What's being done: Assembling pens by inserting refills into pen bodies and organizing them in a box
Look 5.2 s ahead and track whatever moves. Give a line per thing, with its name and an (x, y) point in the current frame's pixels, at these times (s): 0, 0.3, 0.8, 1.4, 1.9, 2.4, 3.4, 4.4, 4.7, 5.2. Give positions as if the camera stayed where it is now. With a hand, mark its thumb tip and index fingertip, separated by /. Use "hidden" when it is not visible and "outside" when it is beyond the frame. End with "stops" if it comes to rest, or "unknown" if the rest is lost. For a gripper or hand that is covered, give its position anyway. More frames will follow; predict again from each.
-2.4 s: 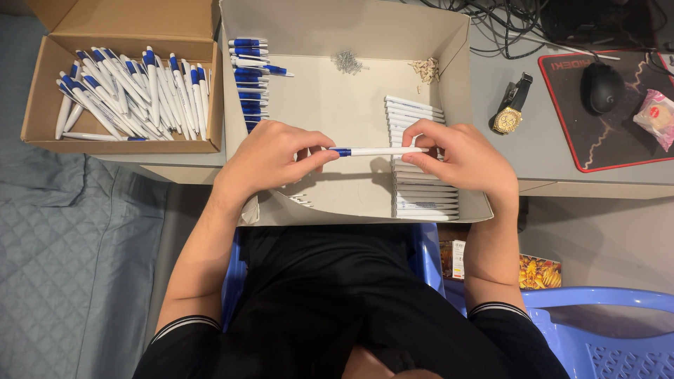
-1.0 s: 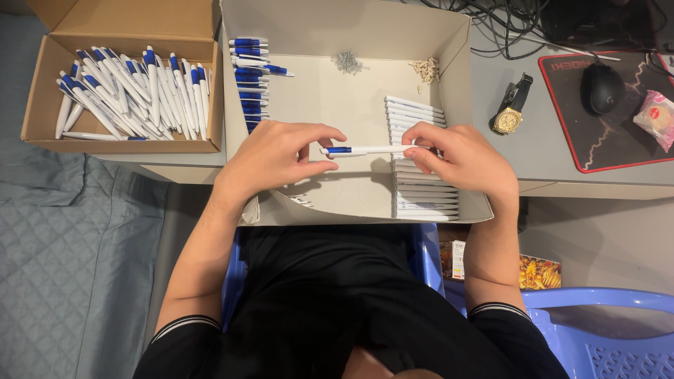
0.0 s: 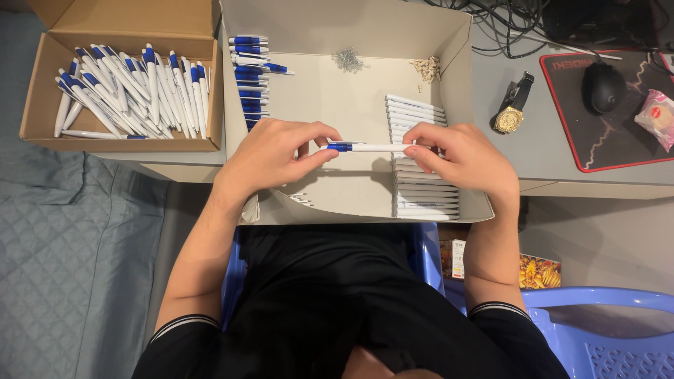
blue pen cap with clip: (339, 146) (339, 147) (341, 149) (339, 148) (340, 149) (341, 145) (320, 105) (427, 41) hidden hidden
left hand: (329, 152)/(338, 142) (329, 149)/(336, 146) (329, 145)/(329, 160) (334, 163)/(344, 138) (333, 154)/(339, 144) (328, 143)/(332, 148) (312, 111)/(318, 98) (398, 36)/(403, 36) (407, 33)/(413, 48) (412, 43)/(417, 61)

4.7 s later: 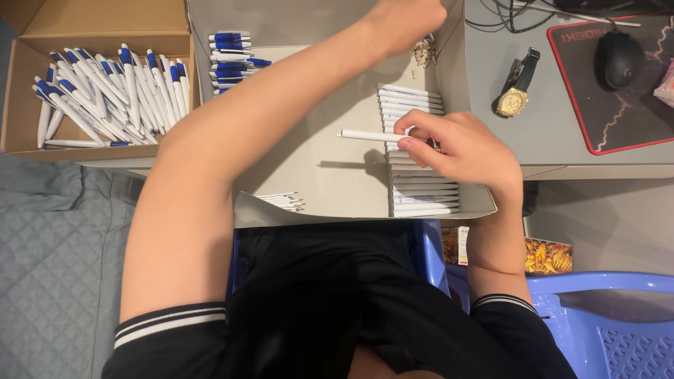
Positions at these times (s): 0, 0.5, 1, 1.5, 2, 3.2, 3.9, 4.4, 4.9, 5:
blue pen cap with clip: hidden hidden hidden (377, 27) (248, 36) hidden hidden (225, 39) stops
left hand: (400, 14)/(407, 30) (405, 24)/(412, 44) (407, 25)/(413, 46) (346, 1)/(357, 24) (217, 22)/(216, 37) (207, 36)/(216, 44) (227, 39)/(232, 46) (323, 148)/(328, 131) (336, 142)/(328, 143) (336, 141)/(326, 145)

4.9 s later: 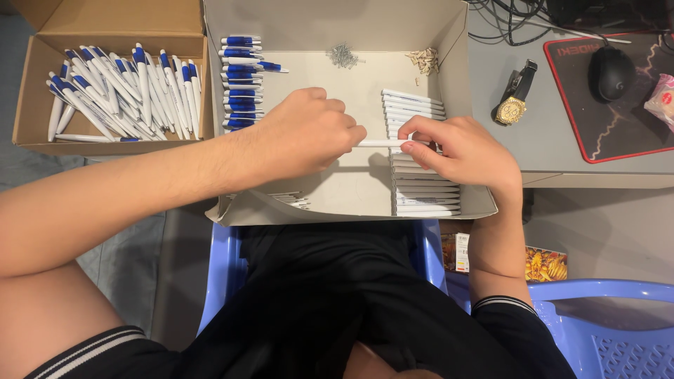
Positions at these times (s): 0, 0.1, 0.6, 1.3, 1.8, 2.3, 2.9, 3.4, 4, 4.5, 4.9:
white pen barrel: (390, 143) (391, 144) (400, 145) (404, 147) (404, 148) (405, 147) (406, 145) (415, 146) (424, 163) stops
thin white ink refill: hidden hidden hidden (378, 147) (339, 145) (328, 147) (309, 150) (303, 148) stops
small metal spring: hidden hidden hidden hidden (361, 147) (350, 148) (331, 152) (325, 149) stops
left hand: (343, 143)/(336, 143) (343, 142)/(334, 145) (341, 137)/(342, 147) (321, 147)/(347, 133) (295, 148)/(313, 132) (284, 146)/(291, 137) (271, 144)/(269, 141) (265, 146)/(263, 141) stops
right hand: (409, 144)/(406, 146) (409, 145)/(406, 146) (409, 149)/(405, 144) (406, 149)/(398, 147) (407, 148)/(397, 147) (408, 148)/(399, 147) (408, 148)/(401, 148) (413, 148)/(415, 148) (418, 165)/(425, 163) stops

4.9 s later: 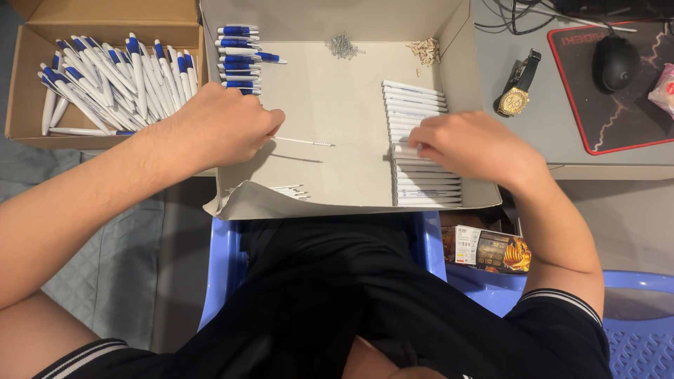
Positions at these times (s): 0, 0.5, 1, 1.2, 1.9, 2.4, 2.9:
thin white ink refill: (300, 141) (301, 141) (301, 143) (304, 142) (323, 140) (318, 140) (285, 158)
small metal spring: (322, 143) (323, 144) (323, 146) (326, 145) (349, 139) (347, 139) hidden
left hand: (261, 137)/(260, 132) (262, 136)/(260, 131) (263, 136)/(261, 132) (265, 136)/(263, 132) (284, 141)/(282, 136) (280, 142)/(277, 136) (254, 144)/(246, 144)
right hand: (420, 154)/(428, 151) (422, 140)/(420, 137) (420, 145)/(418, 142) (417, 146)/(419, 140) (370, 138)/(374, 139) (365, 136)/(368, 139) (376, 60)/(378, 65)

